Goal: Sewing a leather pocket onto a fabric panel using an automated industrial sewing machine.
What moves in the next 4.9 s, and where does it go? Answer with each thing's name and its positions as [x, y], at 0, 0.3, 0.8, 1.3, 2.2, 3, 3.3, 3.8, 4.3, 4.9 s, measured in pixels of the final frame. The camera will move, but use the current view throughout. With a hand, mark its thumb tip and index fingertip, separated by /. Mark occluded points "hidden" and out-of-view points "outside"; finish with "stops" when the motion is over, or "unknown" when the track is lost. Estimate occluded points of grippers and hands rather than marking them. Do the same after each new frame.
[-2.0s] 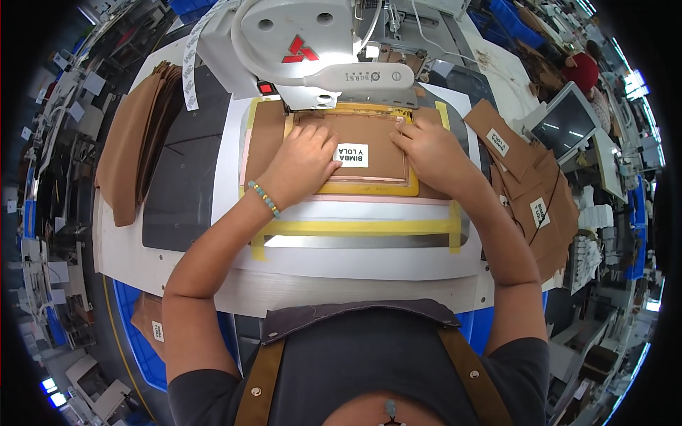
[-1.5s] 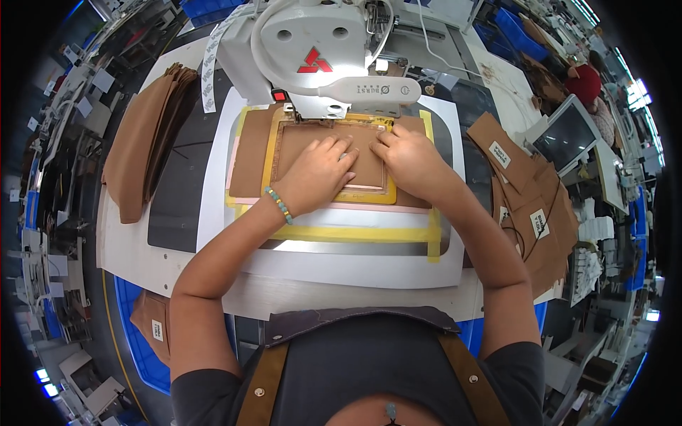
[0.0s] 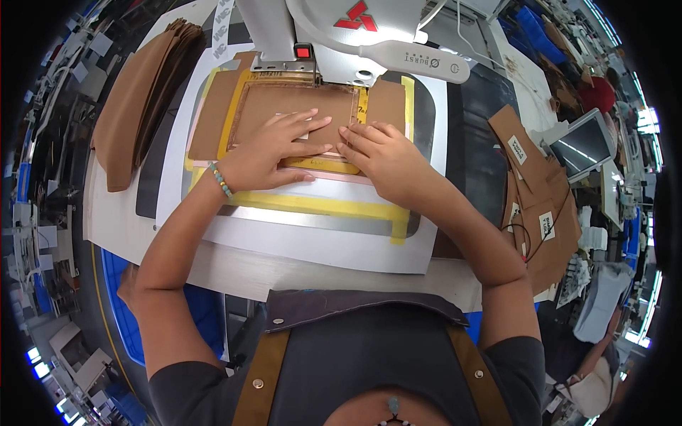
brown panel with labelled pocket: [298, 117] [301, 112] [300, 106] [307, 86] [331, 81] [353, 92] [382, 89] [411, 110] [269, 168] [151, 293]
left hand: [308, 180]/[330, 149] [311, 169]/[334, 148] [314, 163]/[336, 137] [320, 135]/[339, 112] [241, 87]/[250, 72] [242, 101]/[254, 88] [309, 138]/[320, 120] [408, 160]/[422, 170] [214, 152]/[229, 132] [154, 303]/[150, 294]
right hand: [361, 164]/[341, 144] [361, 165]/[345, 145] [365, 157]/[349, 139] [400, 136]/[387, 117] [393, 133]/[388, 122] [428, 136]/[425, 133] [452, 144]/[450, 144] [459, 170]/[459, 167] [414, 253]/[417, 234] [427, 214]/[426, 207]

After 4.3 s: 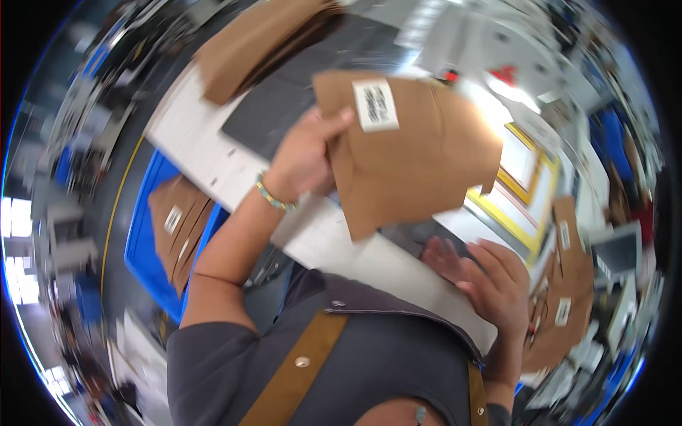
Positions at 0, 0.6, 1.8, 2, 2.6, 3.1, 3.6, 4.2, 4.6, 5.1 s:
brown panel with labelled pocket: [410, 149] [184, 213] [171, 210] stops
small strip of double-sided tape: hidden hidden hidden hidden [425, 155] [436, 156] [483, 147] hidden hidden hidden
left hand: [342, 116]/[358, 107] [178, 225]/[179, 216] [411, 157]/[417, 136] [425, 172]/[425, 150] [425, 163]/[426, 153] [424, 154]/[421, 153] [422, 164]/[428, 132] stops
right hand: [459, 282]/[470, 266] [479, 255]/[480, 249] [468, 198]/[465, 184] [473, 204]/[468, 190] [442, 163]/[446, 155] [447, 165]/[447, 161] [482, 155]/[485, 150] [469, 141]/[478, 136] [514, 184]/[513, 181] [513, 189]/[507, 187]

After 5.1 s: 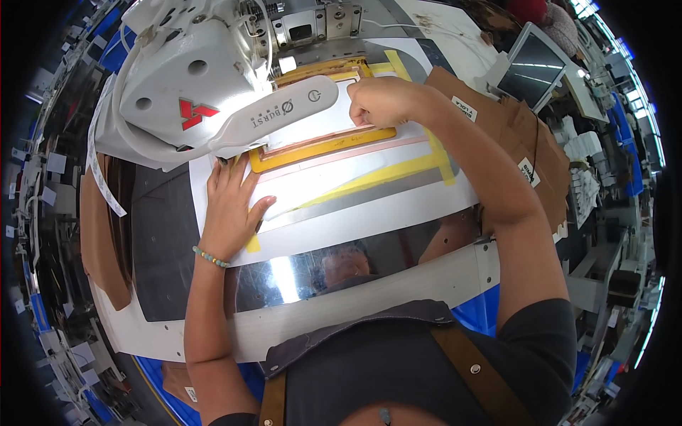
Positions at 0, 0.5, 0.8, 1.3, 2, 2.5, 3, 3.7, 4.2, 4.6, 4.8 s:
brown fabric panel: hidden hidden hidden [90, 238] [120, 230] [155, 224] [221, 180] [322, 119] [321, 120] [313, 127] [313, 126]
left hand: [273, 198]/[256, 167] [275, 194]/[260, 162] [278, 193]/[262, 162] [114, 201]/[107, 192] [174, 217]/[175, 207] [175, 271]/[172, 262] [178, 235]/[176, 225] [233, 195]/[238, 176] [231, 204]/[228, 176] [233, 199]/[214, 166] [253, 207]/[239, 175]
right hand: [375, 123]/[369, 127] [323, 119]/[300, 126] [320, 129]/[285, 139] [364, 119]/[343, 118] [338, 151]/[320, 150] [250, 196]/[244, 192] [337, 173]/[343, 173] [422, 148]/[418, 134] [411, 166]/[411, 133] [423, 160]/[420, 128] [424, 158]/[421, 128]

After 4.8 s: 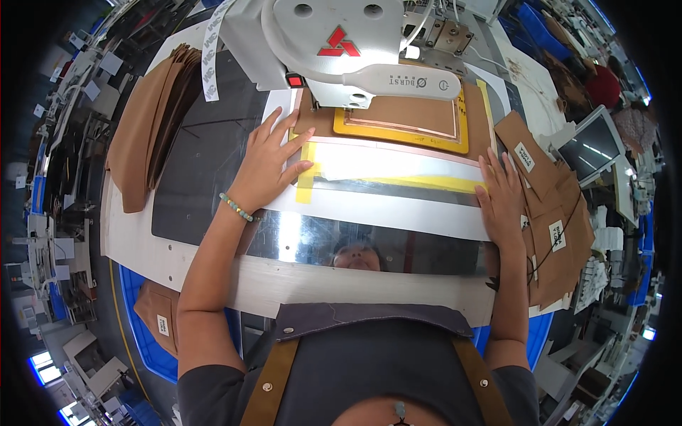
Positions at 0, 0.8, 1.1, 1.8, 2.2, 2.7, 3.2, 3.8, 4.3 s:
brown fabric panel: [396, 116] [427, 118] stops
brown pocket with white label: [525, 155] [521, 150] [519, 150] [387, 105] [380, 106] [379, 107] [382, 106] [394, 101] [397, 97]
left hand: [312, 165]/[310, 131] [290, 161]/[298, 131] [268, 136]/[271, 109] [280, 118]/[284, 109] [321, 107]/[331, 96] [324, 95]/[333, 84] [312, 105]/[320, 89] [312, 106]/[322, 84] [314, 102]/[326, 82]
right hand: [478, 185]/[483, 159] [518, 157]/[516, 144] [518, 148]/[523, 149] [395, 100]/[385, 96] [389, 103]/[377, 97] [383, 100]/[377, 96] [366, 120]/[344, 121] stops

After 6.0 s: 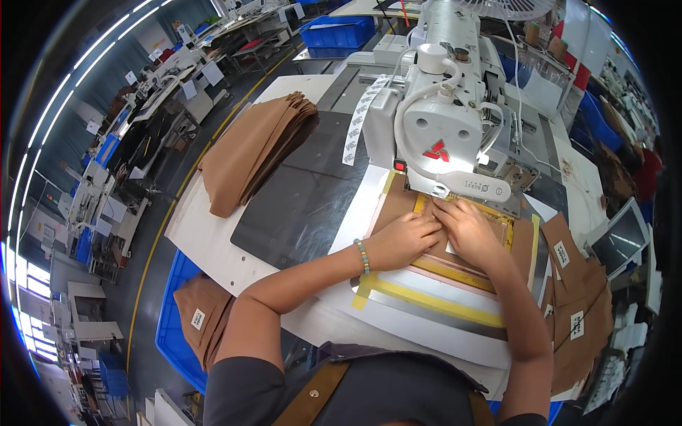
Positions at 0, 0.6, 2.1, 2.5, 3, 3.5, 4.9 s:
brown fabric panel: [453, 232] [456, 242] [452, 240] [454, 241] [452, 241] [441, 236] [386, 215]
brown pocket with white label: [456, 240] [458, 241] [453, 243] [454, 243] [452, 243] [442, 239] [383, 216]
left hand: [425, 252]/[441, 235] [398, 198]/[431, 207] [423, 244]/[440, 223] [426, 245]/[440, 222] [426, 245]/[440, 222] [422, 242]/[433, 220] [410, 225]/[422, 212]
right hand: [451, 230]/[437, 211] [451, 225]/[450, 213] [496, 258]/[493, 236] [496, 257]/[492, 233] [496, 256]/[485, 234] [488, 254]/[477, 232] [448, 248]/[439, 229]

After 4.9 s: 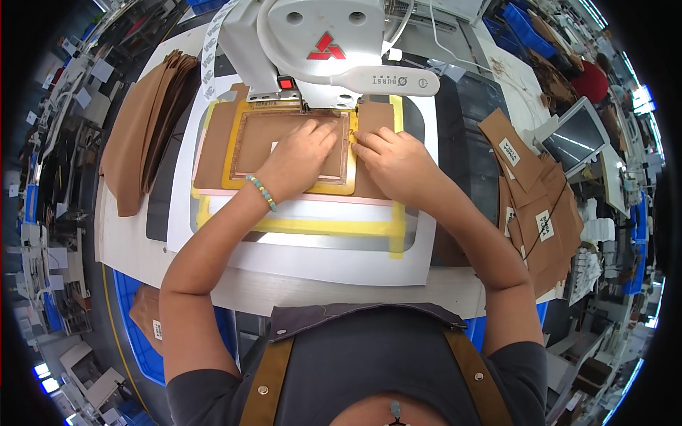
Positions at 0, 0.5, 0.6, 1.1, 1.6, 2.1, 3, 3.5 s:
brown fabric panel: [293, 147] [291, 142] [290, 141] [291, 141] [291, 133] [294, 118] [299, 110] [298, 112]
brown pocket with white label: [290, 149] [289, 146] [288, 144] [289, 145] [289, 137] [291, 117] [292, 105] [292, 106]
left hand: [323, 151]/[333, 133] [298, 180]/[312, 157] [305, 194]/[320, 168] [307, 194]/[324, 169] [309, 180]/[327, 156] [317, 158]/[331, 135] [234, 117]/[236, 103] [213, 130]/[218, 120]
right hand: [373, 165]/[358, 147] [360, 165]/[333, 146] [358, 164]/[330, 145] [358, 167]/[337, 149] [357, 169]/[340, 154] [362, 163]/[347, 148] [401, 149]/[395, 137] [390, 146]/[384, 142]

